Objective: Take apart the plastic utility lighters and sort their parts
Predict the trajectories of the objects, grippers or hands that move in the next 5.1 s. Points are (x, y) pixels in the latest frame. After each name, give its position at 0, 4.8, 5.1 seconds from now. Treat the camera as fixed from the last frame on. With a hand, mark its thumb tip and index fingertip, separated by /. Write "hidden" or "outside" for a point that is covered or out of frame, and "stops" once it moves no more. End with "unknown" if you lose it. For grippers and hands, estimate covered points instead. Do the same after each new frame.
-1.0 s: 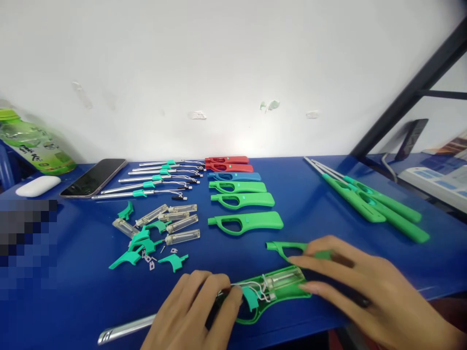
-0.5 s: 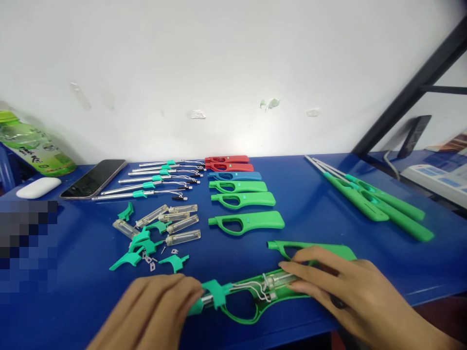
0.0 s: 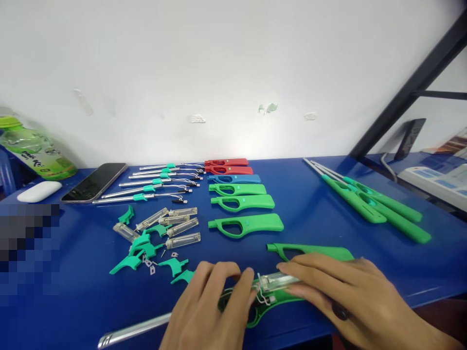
clear fuel tank: (278, 282) (197, 249) (197, 249)
metal nozzle tube with teal collar and wires: (164, 320) (115, 186) (118, 196)
left hand: (236, 292)/(250, 274) (136, 182)/(137, 182) (144, 198)/(142, 194)

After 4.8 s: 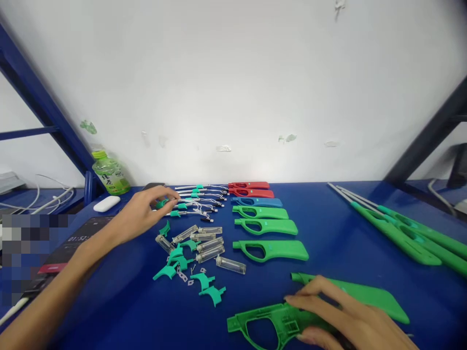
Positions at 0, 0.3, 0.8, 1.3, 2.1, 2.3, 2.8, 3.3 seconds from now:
metal nozzle tube with teal collar and wires: (166, 203) (165, 211) (165, 218) (165, 216) (170, 217) stops
green lighter casing half, hollow side up: hidden hidden hidden (280, 298) (289, 295) (289, 295) hidden hidden
green lighter casing cover: (352, 295) (352, 295) (352, 295) (352, 295) (326, 295) (321, 295) (296, 293) (291, 293)
left hand: (180, 200)/(178, 200) (182, 214)/(179, 210) (180, 219)/(178, 214) (181, 213)/(179, 212) (202, 294)/(224, 265) (202, 294)/(229, 268) (233, 293)/(259, 268) (216, 290)/(254, 272)

